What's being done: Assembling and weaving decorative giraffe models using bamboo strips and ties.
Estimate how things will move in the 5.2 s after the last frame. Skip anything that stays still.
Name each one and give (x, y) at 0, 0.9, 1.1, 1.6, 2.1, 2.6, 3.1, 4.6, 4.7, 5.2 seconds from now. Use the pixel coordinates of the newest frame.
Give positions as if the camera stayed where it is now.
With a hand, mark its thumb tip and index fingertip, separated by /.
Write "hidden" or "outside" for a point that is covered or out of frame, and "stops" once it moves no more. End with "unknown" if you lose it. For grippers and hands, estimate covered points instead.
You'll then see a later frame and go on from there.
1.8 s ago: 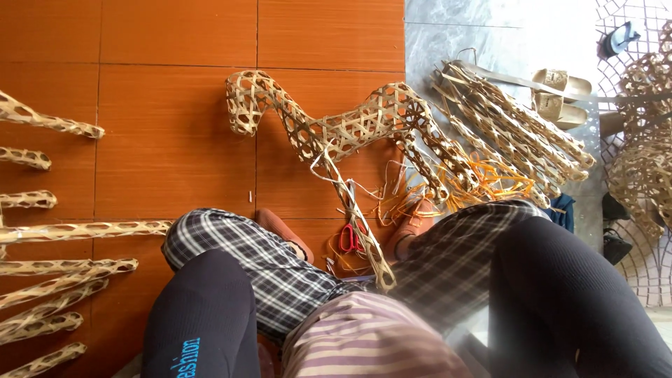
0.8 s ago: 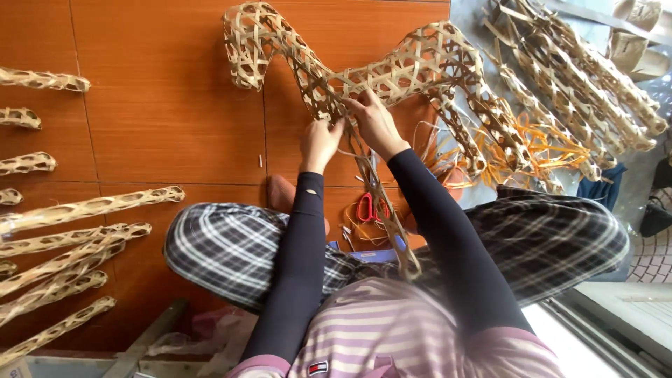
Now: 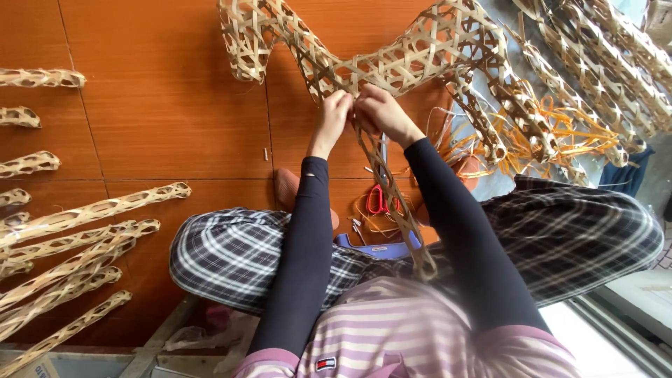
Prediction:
red-handled scissors: (380, 189) (380, 189) (380, 189) (380, 189) (380, 189) (380, 189) (380, 189) (413, 150) (402, 151) (382, 140)
white tie strip: (353, 110) (369, 97) (369, 92) (352, 101) (368, 107) hidden hidden (331, 73) (327, 75) (334, 102)
left hand: (347, 95)/(349, 107) (351, 104)/(352, 103) (353, 103)/(357, 99) (350, 105)/(353, 97) (348, 97)/(350, 92) (346, 99)/(345, 93) (350, 110)/(351, 107) (346, 84)/(343, 86) (346, 82)/(346, 80) (374, 84)/(372, 90)
right hand: (361, 100)/(361, 102) (363, 88)/(352, 77) (358, 97)/(348, 80) (352, 106)/(335, 84) (352, 115)/(353, 105) (351, 102)/(349, 104) (345, 92)/(347, 67) (404, 166)/(412, 155) (395, 165)/(408, 149) (365, 137)/(372, 134)

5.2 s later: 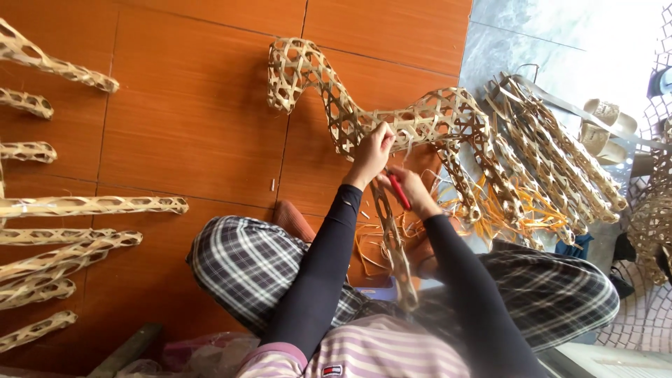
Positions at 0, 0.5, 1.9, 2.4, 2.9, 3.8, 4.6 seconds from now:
woven bamboo giraffe body: (399, 126) (392, 126) (426, 101) (432, 117) (437, 117) (425, 114) (432, 120)
red-handled scissors: (395, 183) (374, 245) stops
white tie strip: (393, 136) (404, 181) (394, 158) (387, 154) (394, 146) (371, 162) (384, 163)
left hand: (394, 135)/(391, 139) (406, 177)/(407, 180) (379, 123)/(369, 118) (386, 123)/(372, 121) (390, 125)/(379, 120) (380, 132)/(372, 122) (379, 135)/(379, 126)
right hand: (381, 177)/(384, 176) (412, 186)/(414, 178) (409, 166)/(404, 146) (362, 188)/(369, 165) (371, 185)/(380, 167) (368, 179)/(381, 131) (385, 177)/(388, 136)

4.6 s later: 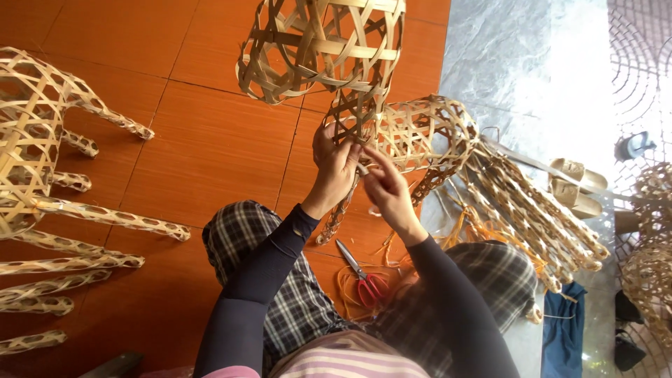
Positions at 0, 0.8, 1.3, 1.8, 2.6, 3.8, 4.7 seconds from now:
woven bamboo giraffe body: (399, 134) (401, 139) (404, 140) (414, 146) (402, 139) (407, 144) (418, 140)
white tie strip: (363, 169) (359, 177) (368, 167) (375, 171) (388, 179) (402, 150) (395, 135)
left hand: (359, 147)/(360, 143) (363, 151)/(365, 142) (364, 149)/(366, 139) (370, 159)/(373, 148) (364, 151)/(364, 144) (375, 157)/(373, 150) (378, 161)/(376, 150)
right hand: (365, 182)/(366, 147) (364, 182)/(365, 147) (371, 178)/(373, 148) (371, 175)/(390, 137) (392, 181)/(404, 156) (417, 162)/(419, 153) (385, 148)/(386, 144)

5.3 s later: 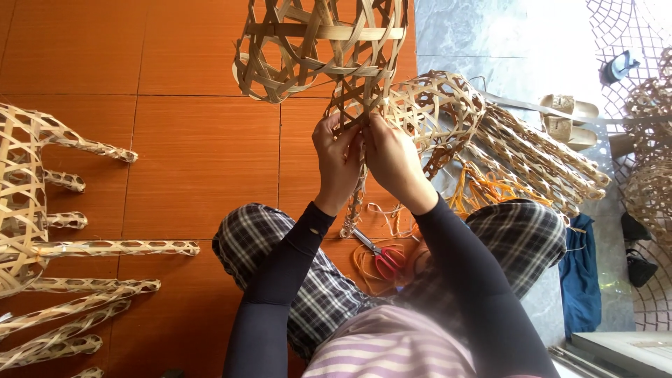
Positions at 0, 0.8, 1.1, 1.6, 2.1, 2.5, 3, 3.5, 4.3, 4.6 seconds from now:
woven bamboo giraffe body: (410, 113) (411, 110) (407, 113) (394, 115) (394, 116) (394, 114) (395, 118) (394, 119) (387, 113) (404, 117)
white tie strip: (363, 149) (364, 157) (358, 168) (360, 183) (352, 188) (333, 181) (339, 190) (357, 198) (343, 203) (350, 220)
left hand: (359, 138)/(360, 123) (354, 131)/(355, 130) (346, 138)/(347, 133) (360, 149)/(360, 151) (364, 153)/(363, 147) (358, 156)/(352, 155) (362, 163)/(353, 161) (355, 156)/(350, 152) (367, 180)/(366, 174) (354, 175)/(356, 168)
right hand: (364, 133)/(368, 128) (365, 127)/(370, 127) (358, 135)/(364, 127) (361, 146)/(369, 128) (377, 150)/(371, 127) (370, 160)/(360, 148) (364, 166)/(366, 158) (366, 158)/(359, 146) (381, 146)/(381, 145) (372, 158)/(370, 158)

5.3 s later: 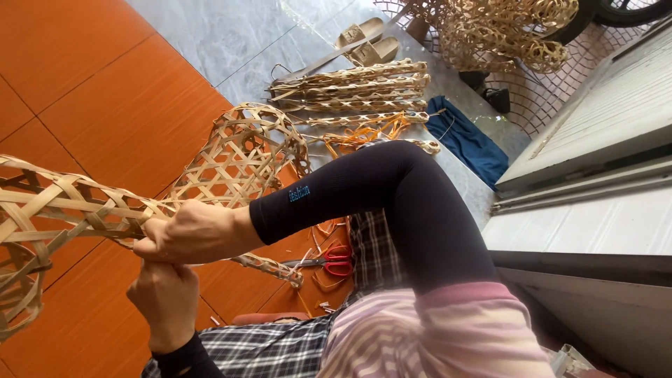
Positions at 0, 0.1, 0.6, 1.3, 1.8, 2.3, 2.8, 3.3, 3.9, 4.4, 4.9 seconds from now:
woven bamboo giraffe body: (215, 178) (216, 177) (198, 192) (204, 180) (206, 177) (209, 167) (201, 169) (194, 187) (190, 182) (178, 178) (181, 191)
red-handled scissors: (322, 260) (322, 260) (322, 260) (322, 260) (322, 260) (322, 260) (322, 260) (322, 260) (333, 235) (327, 234) (315, 225)
white tie strip: (206, 285) (202, 283) (186, 275) (247, 215) (241, 218) (261, 212) (244, 188) (279, 269) (200, 274) (187, 274) (184, 296)
left hand: (175, 256)/(166, 258) (173, 251)/(162, 253) (165, 251)/(148, 250) (166, 246)/(157, 244) (163, 241)/(135, 254) (180, 223)/(166, 231) (181, 231)/(187, 235) (174, 227)/(179, 233) (162, 230)/(166, 234) (139, 241)/(149, 239) (138, 243)/(149, 245)
right hand: (160, 239)/(140, 232) (162, 243)/(134, 234) (186, 274)/(171, 267) (197, 257)/(170, 249) (186, 247)/(161, 234) (178, 231)/(167, 231) (178, 205)/(173, 201) (217, 264)/(181, 255) (341, 246)/(341, 241) (339, 242)/(335, 233) (306, 244)/(303, 241)

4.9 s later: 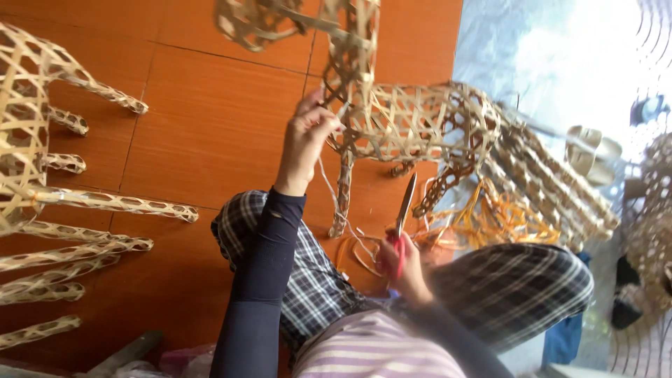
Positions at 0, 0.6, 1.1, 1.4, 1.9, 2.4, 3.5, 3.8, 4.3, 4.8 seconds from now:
woven bamboo giraffe body: (397, 122) (407, 124) (401, 119) (391, 117) (371, 96) (360, 96) (405, 77) (410, 93) (442, 90) (453, 113)
red-handled scissors: (399, 233) (367, 153) (383, 232) stops
white tie strip: (328, 184) (347, 232) hidden hidden hidden hidden hidden hidden hidden hidden
woven bamboo leg tube: (525, 207) (525, 207) (525, 207) (525, 207) (525, 207) (537, 197) (398, 170) (388, 194) (401, 198) (354, 177)
left hand: (333, 118)/(335, 126) (343, 129)/(342, 140) (335, 117)/(340, 124) (327, 112)/(324, 109) (301, 102)/(304, 97) (293, 109)/(296, 104) (397, 163)/(396, 137) (391, 149)/(387, 153) (419, 186)/(426, 174) (403, 166)/(411, 144)
right hand: (384, 238)/(382, 233) (371, 162)/(355, 169) (375, 234)/(378, 230) (383, 228)/(387, 232) (470, 173)/(469, 173) (494, 156)/(497, 152) (382, 166)/(384, 153) (396, 160)/(404, 141) (472, 116)/(478, 94) (483, 151)/(508, 131)

